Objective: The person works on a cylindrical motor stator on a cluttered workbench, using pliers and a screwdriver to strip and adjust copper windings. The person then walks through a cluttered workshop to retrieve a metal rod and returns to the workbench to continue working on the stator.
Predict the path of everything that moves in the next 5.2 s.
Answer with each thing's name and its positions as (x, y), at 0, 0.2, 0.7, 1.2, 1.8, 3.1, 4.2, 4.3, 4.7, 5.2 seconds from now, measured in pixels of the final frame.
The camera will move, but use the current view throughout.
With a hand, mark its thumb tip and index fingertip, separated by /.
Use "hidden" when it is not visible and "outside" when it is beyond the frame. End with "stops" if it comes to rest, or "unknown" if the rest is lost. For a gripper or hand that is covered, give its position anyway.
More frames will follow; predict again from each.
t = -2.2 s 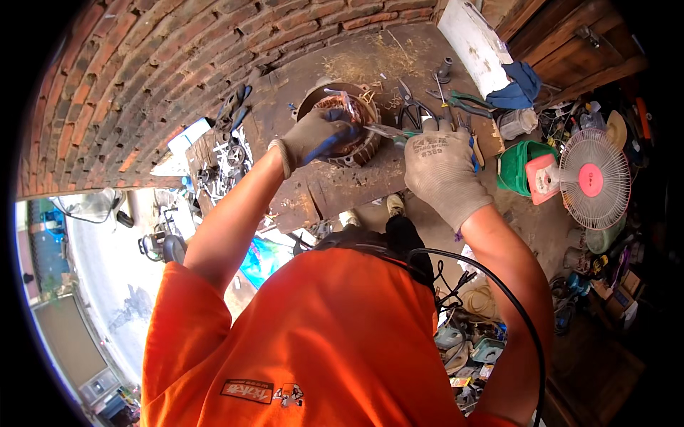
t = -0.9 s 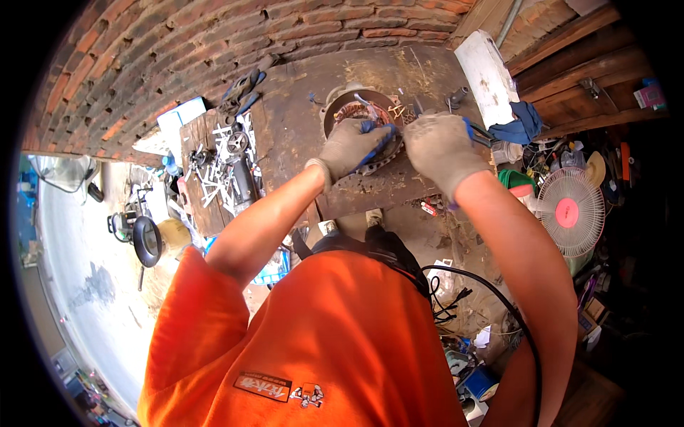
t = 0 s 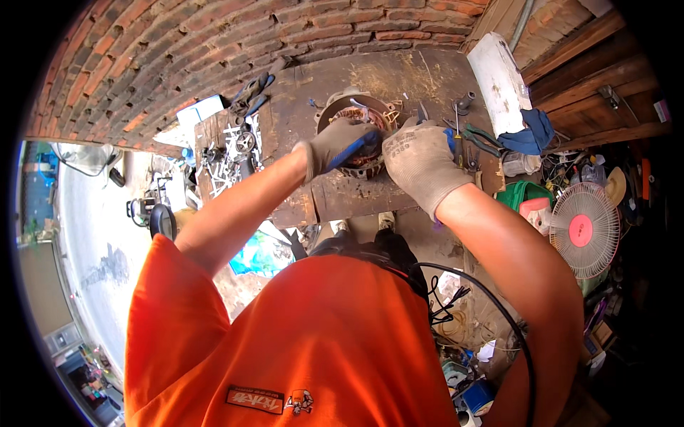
green-handled long-nose pliers: hidden hidden hidden (400, 134) (412, 141) (413, 144) (439, 166) (438, 156) (437, 154) (467, 138)
left hand: (380, 142)/(379, 142) (385, 139)/(370, 146) (377, 131)/(373, 138) (352, 119)/(344, 111) (360, 144)/(364, 128) (365, 143)/(363, 139) (368, 137)/(371, 117) (357, 137)/(357, 129) (352, 135)/(359, 112) (309, 153)/(308, 141)
right hand: (403, 153)/(410, 146) (406, 159)/(413, 149) (398, 157)/(398, 143) (427, 145)/(430, 142) (444, 155)/(439, 148) (447, 150)/(444, 145) (461, 163)/(459, 155) (451, 159)/(457, 152) (456, 163)/(450, 163) (469, 160)/(469, 155)

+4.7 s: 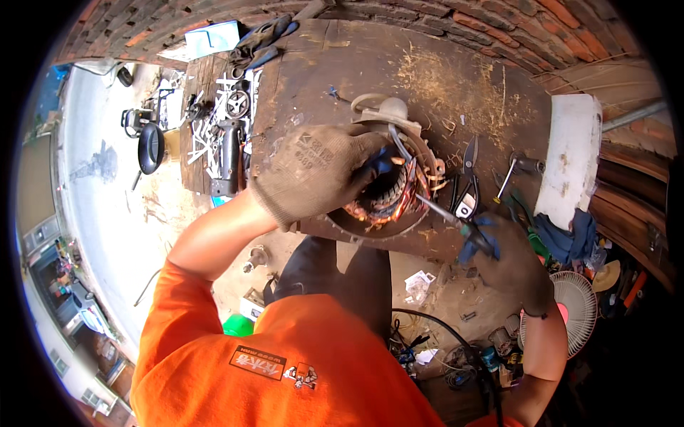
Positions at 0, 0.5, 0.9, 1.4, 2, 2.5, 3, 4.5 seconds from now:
motor stator with copper windings: (383, 179) (374, 176) (376, 177) (376, 175) (385, 177) (396, 150) (395, 151) (386, 167)
green-handled long-nose pliers: (462, 226) (506, 209) hidden hidden hidden hidden hidden hidden
left hand: (365, 170)/(387, 140) (295, 181)/(299, 159) (362, 154)/(374, 122) (408, 120)/(412, 102) (398, 148)/(400, 141) (403, 183)/(413, 155) (413, 199)/(408, 152) (361, 180)/(376, 153)
right hand: (478, 253)/(470, 245) (493, 238)/(496, 227) (449, 221)/(458, 213) (421, 200)/(411, 210) (437, 208)/(432, 204) (415, 194)/(453, 162) (422, 172)/(438, 125) (436, 181)/(445, 160)

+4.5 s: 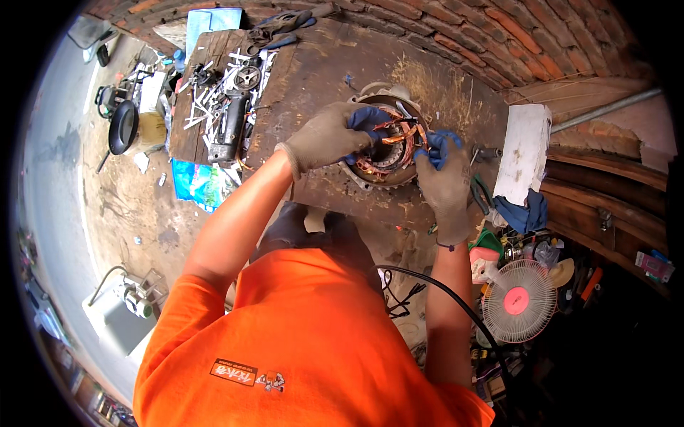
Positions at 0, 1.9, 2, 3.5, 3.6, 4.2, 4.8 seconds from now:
left hand: (372, 143)/(383, 125) (365, 134)/(365, 124) (362, 135)/(367, 123) (400, 207)/(401, 158) (396, 207)/(398, 158) (371, 194)/(380, 173) (321, 186)/(323, 162)
right hand: (424, 153)/(431, 138) (410, 154)/(421, 138) (410, 154)/(420, 138) (411, 148)/(428, 123) (411, 147)/(428, 123) (421, 150)/(433, 131) (402, 148)/(426, 143)

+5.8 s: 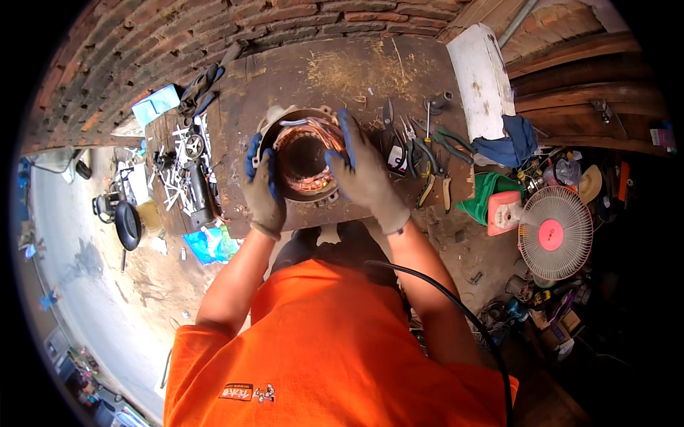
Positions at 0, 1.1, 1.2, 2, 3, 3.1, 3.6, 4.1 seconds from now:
green-handled long-nose pliers: (415, 145) (335, 201) (327, 203) (416, 145) stops
black-handled metal shears: (390, 130) (390, 130) (390, 130) (386, 138) (327, 201) (324, 206) stops
left hand: (268, 157)/(269, 140) (303, 207)/(266, 147) (307, 207)/(270, 144) (295, 202)/(261, 154) (300, 199)/(260, 150) (304, 202)/(259, 149) (306, 208)/(262, 152) (307, 208)/(263, 152)
right hand: (329, 155)/(348, 113) (366, 225)/(352, 215) (356, 233)/(342, 225) (395, 148)/(410, 140) (337, 220)/(324, 210) (335, 219)/(321, 216) (334, 226)/(320, 226) (335, 228)/(320, 223)

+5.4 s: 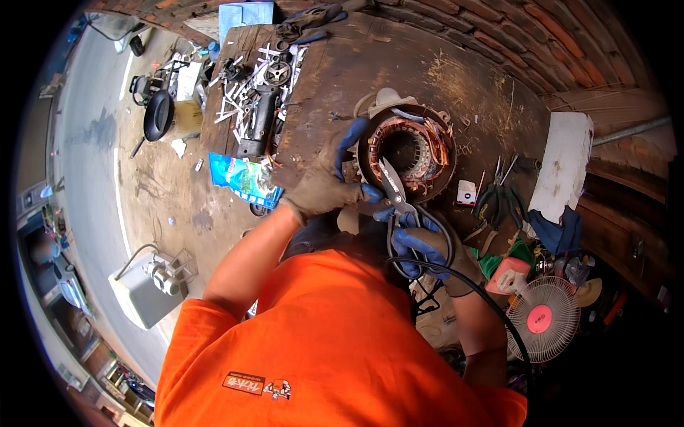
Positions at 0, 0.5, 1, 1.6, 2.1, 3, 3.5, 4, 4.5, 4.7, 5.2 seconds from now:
motor stator with copper windings: (406, 151) (408, 151) (407, 148) (407, 143) (414, 142) (417, 142) (415, 144) (415, 142) (417, 141) (416, 140) (412, 146)
black-handled metal shears: (405, 209) (403, 210) (397, 210) (391, 205) (388, 205) (384, 205) (376, 197) (371, 183) (362, 180) (366, 185) (393, 234)
left hand: (379, 200)/(360, 122) (376, 197)/(360, 122) (379, 191)/(364, 117) (378, 186)/(361, 112) (381, 180)/(371, 117) (374, 172)/(371, 117) (368, 155)/(373, 115) (364, 154)/(371, 119) (361, 146)/(370, 121) stops
right hand: (401, 233)/(381, 219) (399, 226)/(383, 212) (397, 221)/(379, 215) (375, 217)/(369, 196) (376, 202)/(373, 189) (374, 202)/(366, 187) (367, 187)/(354, 179) (363, 168)/(353, 166) (358, 156)/(352, 154) (365, 163)/(360, 162) (392, 237)/(376, 232)

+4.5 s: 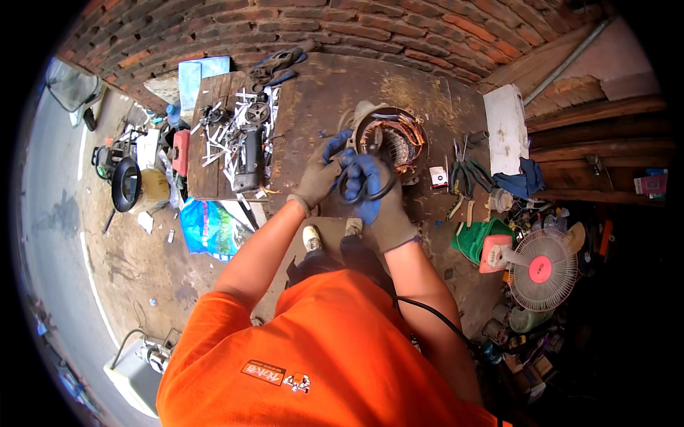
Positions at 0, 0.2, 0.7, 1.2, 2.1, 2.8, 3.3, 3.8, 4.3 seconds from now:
black-handled metal shears: (366, 169) (369, 172) (404, 200) (418, 188) (450, 175) (424, 164) stops
yellow and black screwdriver: (464, 156) (464, 156) (464, 156) (464, 156) (464, 156) (464, 156) (458, 156) (476, 159) (454, 208)
left hand: (346, 157)/(347, 136) (347, 155)/(347, 137) (347, 154)/(347, 138) (344, 154)/(345, 137) (334, 155)/(335, 140) (339, 152)/(339, 137) (343, 151)/(336, 135) (346, 168)/(363, 141) (381, 180)/(369, 163)
right hand: (355, 155)/(349, 155) (360, 159)/(356, 160) (401, 209)/(385, 213) (412, 198)/(404, 205) (445, 179)/(453, 173) (444, 163)/(452, 153) (447, 163)/(456, 162) (467, 161)/(472, 149) (447, 215)/(440, 191)

